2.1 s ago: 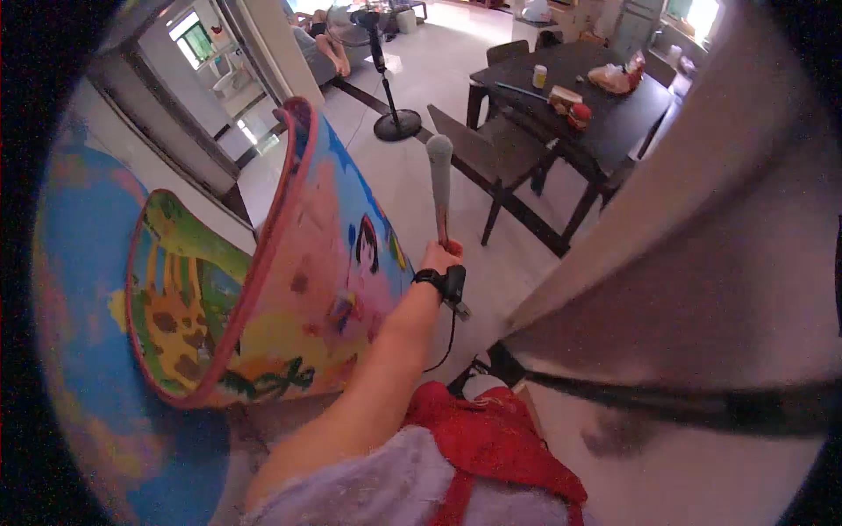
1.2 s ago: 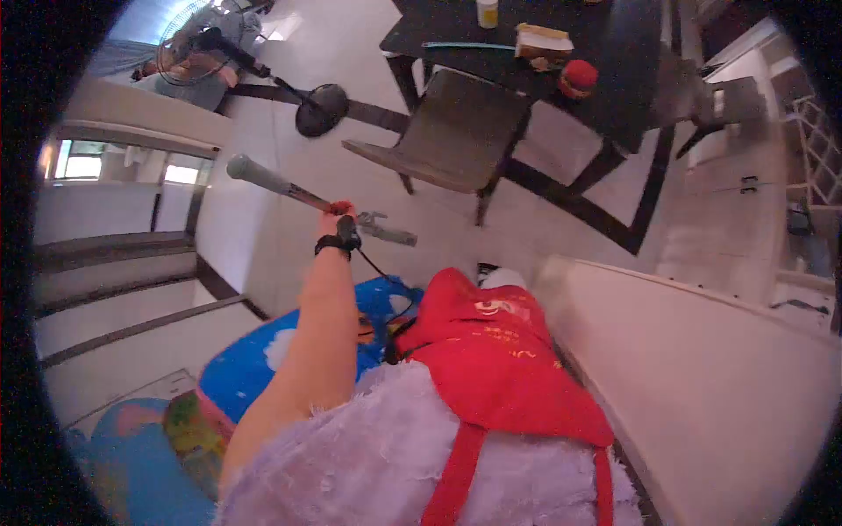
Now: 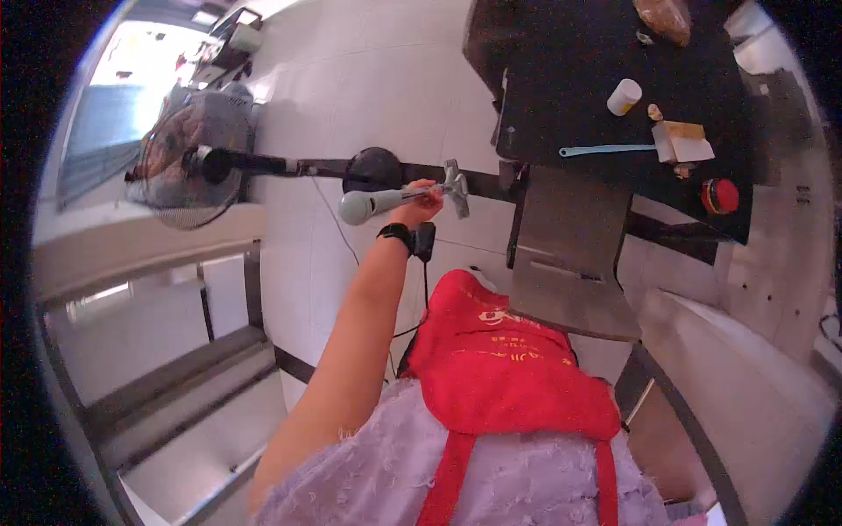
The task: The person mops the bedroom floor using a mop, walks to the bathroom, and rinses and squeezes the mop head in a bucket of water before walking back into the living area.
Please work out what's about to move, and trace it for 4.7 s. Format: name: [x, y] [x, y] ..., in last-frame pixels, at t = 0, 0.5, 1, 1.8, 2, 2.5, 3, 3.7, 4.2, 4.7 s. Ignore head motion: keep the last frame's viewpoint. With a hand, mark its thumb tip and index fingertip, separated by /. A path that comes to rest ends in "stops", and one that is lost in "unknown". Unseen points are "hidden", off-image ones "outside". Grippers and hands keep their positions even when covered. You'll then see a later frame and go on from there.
pale green sponge mop with metal pole: [410, 195] [396, 124] [355, 61] [303, 10] [291, 1] outside outside outside outside outside
left hand: [431, 181]/[425, 190] [406, 121]/[402, 125] [363, 57]/[360, 59] [310, 6]/[310, 7] outside outside outside outside outside outside
right hand: [583, 373]/[581, 373] [512, 301]/[511, 304] [483, 188]/[482, 194] [441, 12]/[441, 17] outside outside outside outside outside unknown

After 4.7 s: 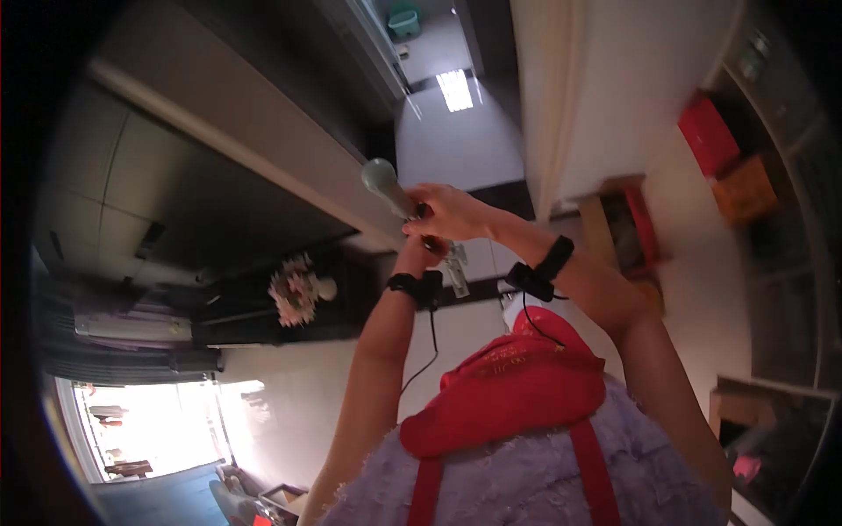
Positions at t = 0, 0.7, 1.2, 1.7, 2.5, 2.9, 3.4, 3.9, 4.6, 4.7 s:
pale green sponge mop with metal pole: [418, 221] [391, 47] [399, 24] [392, 10] outside outside outside outside stops
left hand: [423, 222]/[426, 229] [391, 31]/[386, 27] [404, 10]/[399, 9] outside outside outside outside outside stops
right hand: [412, 233]/[398, 202] [376, 35]/[384, 33] [390, 20]/[396, 18] [388, 1]/[390, 2] outside outside outside outside outside outside

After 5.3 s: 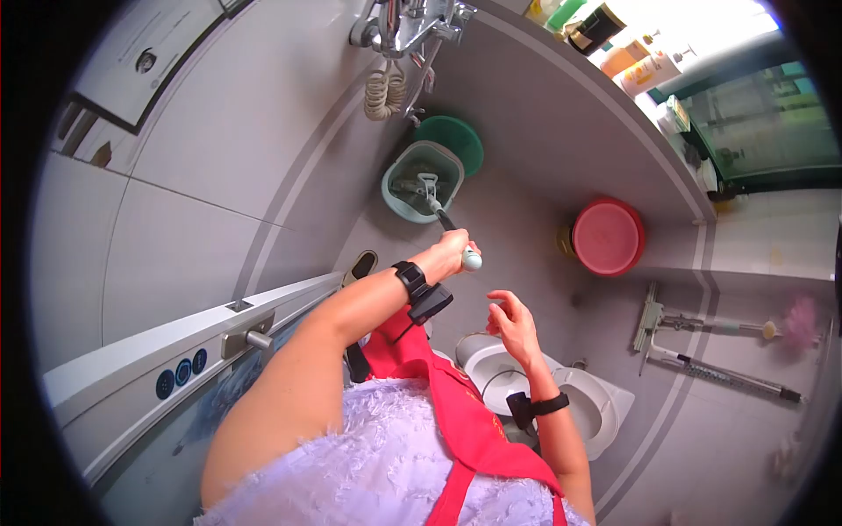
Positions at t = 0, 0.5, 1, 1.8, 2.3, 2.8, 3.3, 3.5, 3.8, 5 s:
left hand: [462, 237]/[465, 242] [453, 231]/[456, 234] [460, 231]/[461, 228] [462, 233]/[464, 235] [457, 227]/[454, 227] [453, 234]/[452, 236] [464, 245]/[465, 244] [467, 243]/[466, 242] [473, 245]/[475, 244] [446, 218]/[457, 229]
right hand: [494, 307]/[491, 299] [501, 322]/[499, 315] [503, 331]/[501, 325] [494, 336]/[493, 330] [519, 311]/[518, 308] [510, 320]/[511, 314] [499, 323]/[499, 318] [499, 323]/[499, 318] [501, 323]/[501, 318] [467, 249]/[470, 237]

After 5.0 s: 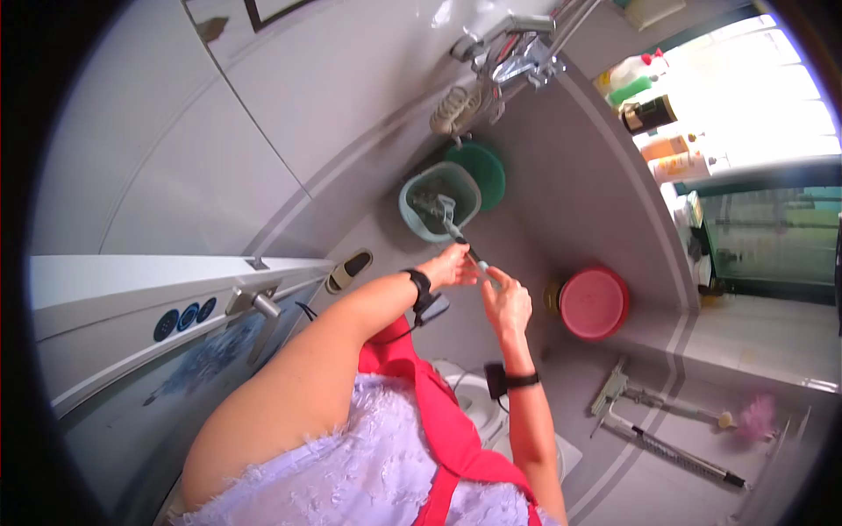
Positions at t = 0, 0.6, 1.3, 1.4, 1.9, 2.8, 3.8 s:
pale green sponge mop with metal pole: [470, 252] [465, 253] [466, 254] [460, 264] [499, 288] [525, 359] [521, 369]
left hand: [467, 244]/[473, 258] [411, 220]/[410, 222] [403, 222]/[402, 224] [409, 223]/[409, 225] [424, 222]/[425, 225] [514, 193]/[502, 195] [521, 245]/[505, 232]
right hand: [490, 280]/[494, 270] [484, 284]/[488, 272] [479, 286]/[485, 282] [473, 291]/[473, 294] [528, 343]/[516, 340] [560, 509]/[551, 481] [545, 475]/[541, 460]

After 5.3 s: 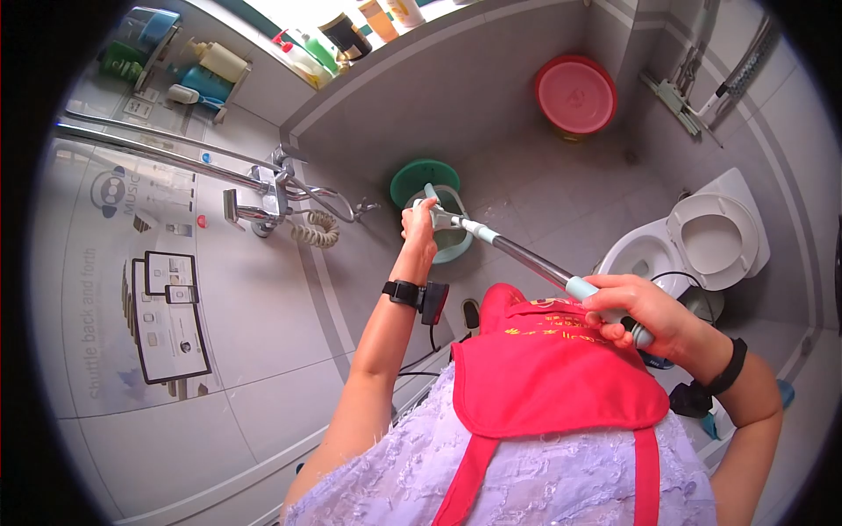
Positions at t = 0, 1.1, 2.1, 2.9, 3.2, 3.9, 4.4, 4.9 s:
left hand: [432, 201]/[426, 205] [413, 203]/[418, 210] [421, 215]/[417, 226] [418, 202]/[414, 210] [417, 205]/[415, 213] [415, 206]/[416, 213] [415, 204]/[420, 211] [398, 211]/[402, 219]
right hand: [595, 303]/[586, 305] [699, 399]/[676, 325] [587, 309]/[580, 303] [589, 332]/[589, 323] [588, 330]/[589, 321] [578, 338]/[580, 326] [578, 341]/[577, 332] [643, 399]/[646, 379]

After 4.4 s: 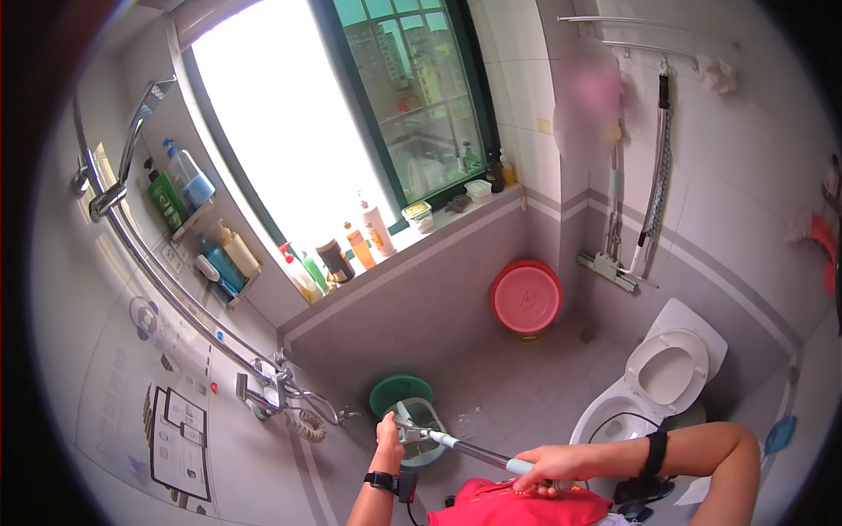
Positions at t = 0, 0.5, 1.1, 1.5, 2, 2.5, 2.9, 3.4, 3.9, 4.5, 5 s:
left hand: [391, 412]/[396, 418] [377, 418]/[380, 425] [392, 410]/[399, 413] [387, 407]/[394, 412] [383, 402]/[383, 416] [423, 411]/[398, 420] [426, 416]/[401, 426] [420, 412]/[396, 422] [422, 412]/[397, 422] [397, 407]/[385, 418] [381, 422]/[397, 423]
right hand: [516, 487]/[518, 484] [567, 507]/[570, 495] [594, 519]/[584, 495] [579, 519]/[571, 502] [566, 485]/[569, 487] [534, 496]/[543, 495] [537, 496]/[546, 494] [533, 495]/[542, 493] [537, 491]/[544, 489] [543, 502]/[542, 494] [580, 524]/[577, 495]

